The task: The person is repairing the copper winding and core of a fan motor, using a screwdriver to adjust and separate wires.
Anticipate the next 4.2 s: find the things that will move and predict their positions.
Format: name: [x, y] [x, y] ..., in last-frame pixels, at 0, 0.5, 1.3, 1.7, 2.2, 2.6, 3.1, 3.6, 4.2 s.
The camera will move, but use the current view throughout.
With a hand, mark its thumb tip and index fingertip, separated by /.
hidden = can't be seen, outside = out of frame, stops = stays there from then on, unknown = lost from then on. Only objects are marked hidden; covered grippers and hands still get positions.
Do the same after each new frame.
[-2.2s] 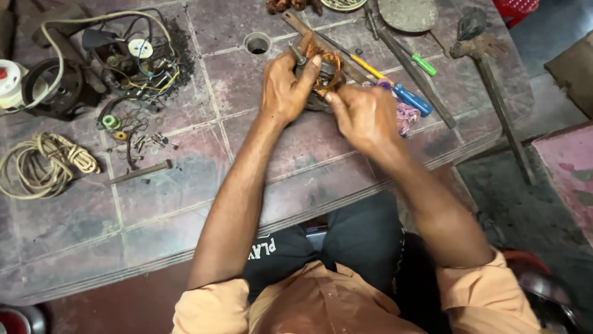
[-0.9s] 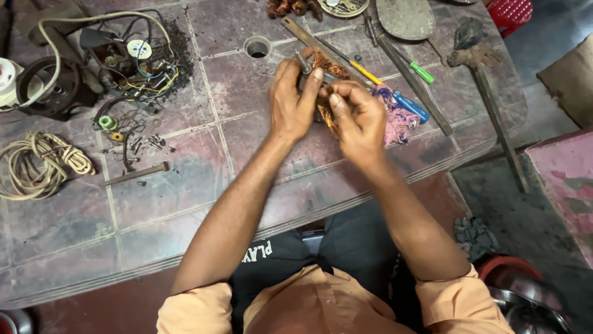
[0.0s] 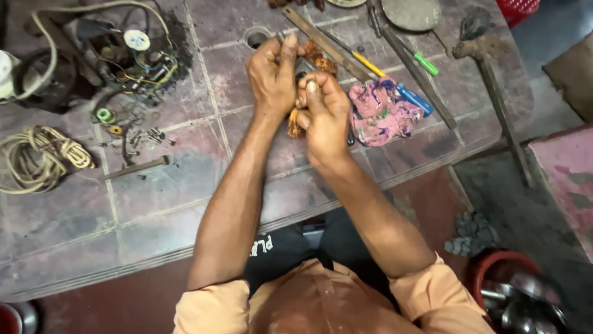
grey fan motor with copper windings: [305, 76] [311, 82] [305, 85] [309, 89] [307, 87] [308, 87] [310, 87] [312, 87] [315, 92]
left hand: [292, 38]/[298, 52] [299, 46]/[300, 57] [292, 56]/[303, 48] [299, 58]/[307, 48] [295, 55]/[307, 48] [302, 62]/[311, 51] stops
right hand: [310, 80]/[303, 83] [309, 103]/[303, 101] [311, 101]/[317, 74] [324, 91]/[331, 87] [321, 99]/[323, 102] [320, 108]/[318, 102] [321, 125]/[317, 119] [312, 130]/[313, 121] [366, 128]/[373, 119]

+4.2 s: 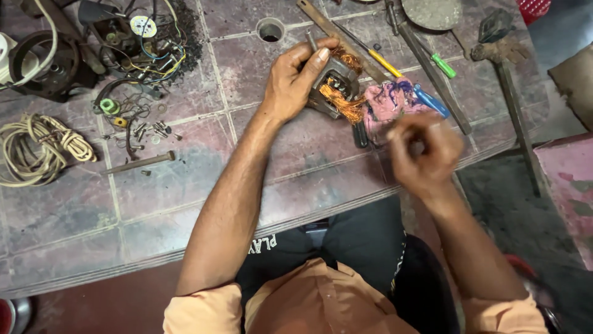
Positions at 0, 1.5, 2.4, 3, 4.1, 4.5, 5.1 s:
grey fan motor with copper windings: [335, 86] [338, 90] [336, 81] [334, 82] [332, 79] [318, 84] [331, 79]
black-handled screwdriver: [359, 132] [526, 67] [460, 116] [433, 110] [392, 121] [345, 48] [408, 44]
left hand: [325, 54]/[334, 42] [327, 58]/[335, 45] [351, 90]/[332, 41] [345, 106]/[331, 38] [339, 108]/[326, 44] [339, 112]/[331, 53] [344, 110]/[328, 45]
right hand: [390, 130]/[398, 121] [558, 70]/[556, 57] [487, 114]/[516, 97] [432, 124]/[454, 107] [391, 126]/[407, 115] [314, 55]/[341, 41] [391, 27]/[409, 23]

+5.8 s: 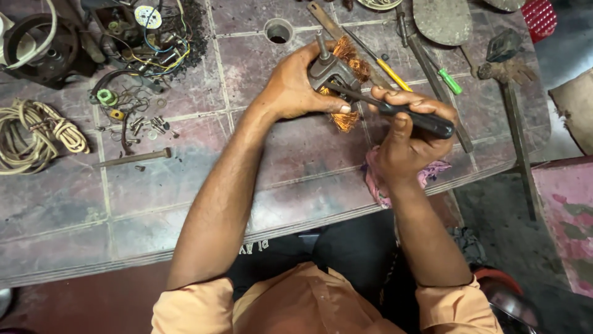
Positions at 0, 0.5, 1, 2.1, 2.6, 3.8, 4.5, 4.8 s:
grey fan motor with copper windings: [335, 79] [328, 79] [338, 84] [336, 77] [335, 77] [348, 107] [349, 87] [354, 93]
black-handled screwdriver: [403, 113] [359, 28] hidden [403, 123] [386, 129] [350, 24] [450, 115] [432, 112]
left hand: [344, 110]/[334, 43] [344, 113]/[331, 44] [346, 115]/[332, 49] [343, 109]/[334, 42] [344, 109]/[333, 42] [360, 134]/[360, 66] [339, 54]/[343, 51] [350, 64]/[338, 73]
right hand: [402, 114]/[419, 104] [330, 30]/[356, 27] unknown

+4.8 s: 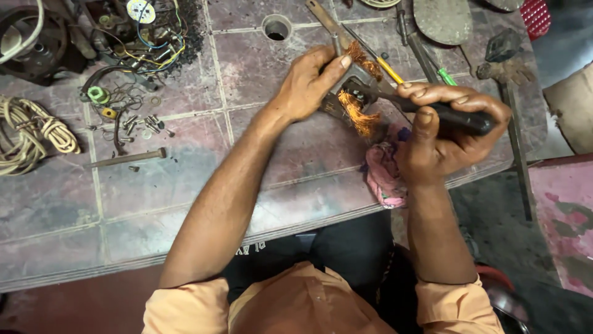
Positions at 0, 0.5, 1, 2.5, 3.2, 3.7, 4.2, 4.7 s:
grey fan motor with copper windings: [350, 91] [352, 90] [351, 102] [362, 97] [361, 97] [360, 98] hidden hidden
black-handled screwdriver: [431, 111] [417, 111] [386, 38] [344, 7] [455, 74] [440, 79] [308, 34] [321, 59]
left hand: [346, 62]/[334, 70] [344, 60]/[343, 57] [353, 58]/[352, 58] [364, 135]/[357, 65] [360, 138]/[370, 65] [362, 135]/[372, 63] [361, 139]/[363, 80] [360, 139]/[364, 84]
right hand: [429, 111]/[464, 103] [412, 112]/[443, 104] [359, 43]/[382, 24] [323, 24]/outside [484, 56]/[531, 22] [446, 72]/[488, 45] [298, 48]/[296, 11] [312, 72]/[307, 36]

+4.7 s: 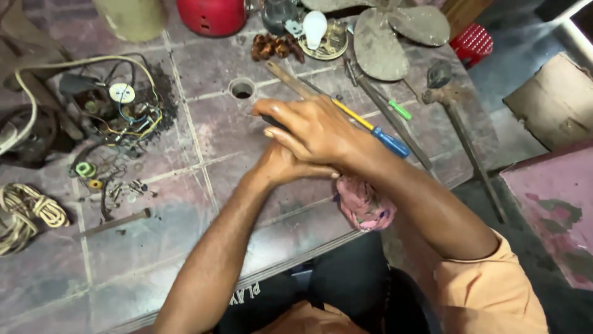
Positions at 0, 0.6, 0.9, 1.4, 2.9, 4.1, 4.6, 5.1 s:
grey fan motor with copper windings: hidden [325, 141] [325, 142] hidden [310, 133] stops
black-handled screwdriver: [274, 122] [401, 131] [378, 128] [278, 91] [327, 169] [342, 126] [343, 151] [348, 144]
left hand: [331, 178]/[324, 130] [333, 172]/[329, 115] [334, 172]/[330, 116] [332, 172]/[321, 125] [321, 155]/[312, 108] [323, 165]/[315, 111] stops
right hand: [269, 133]/[258, 107] [422, 141]/[442, 106] [387, 129]/[404, 99] [267, 101]/[271, 68] [323, 173]/[320, 157] [339, 130]/[348, 121] [325, 167]/[338, 132] [341, 145]/[341, 136]

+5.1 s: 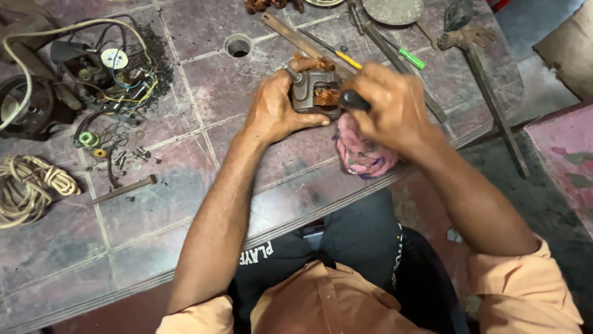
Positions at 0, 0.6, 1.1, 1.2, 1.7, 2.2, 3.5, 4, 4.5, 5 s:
black-handled screwdriver: [355, 100] [374, 83] [337, 112] [340, 115] [348, 102] [457, 92] [402, 114] [388, 120] [377, 127] [367, 101]
left hand: [328, 125]/[318, 62] [325, 129]/[316, 64] [323, 129]/[319, 63] [322, 131]/[318, 64] [321, 129]/[319, 64] [321, 127]/[318, 64] [336, 102]/[308, 67] [336, 100]/[305, 68] stops
right hand: [347, 101]/[347, 91] [360, 106]/[351, 45] [334, 112]/[331, 99] [332, 112]/[332, 105] [329, 113]/[335, 101] [571, 89]/[470, 99] [473, 108]/[435, 120] [461, 126]/[421, 125] [443, 146]/[404, 126] [343, 100]/[346, 96]

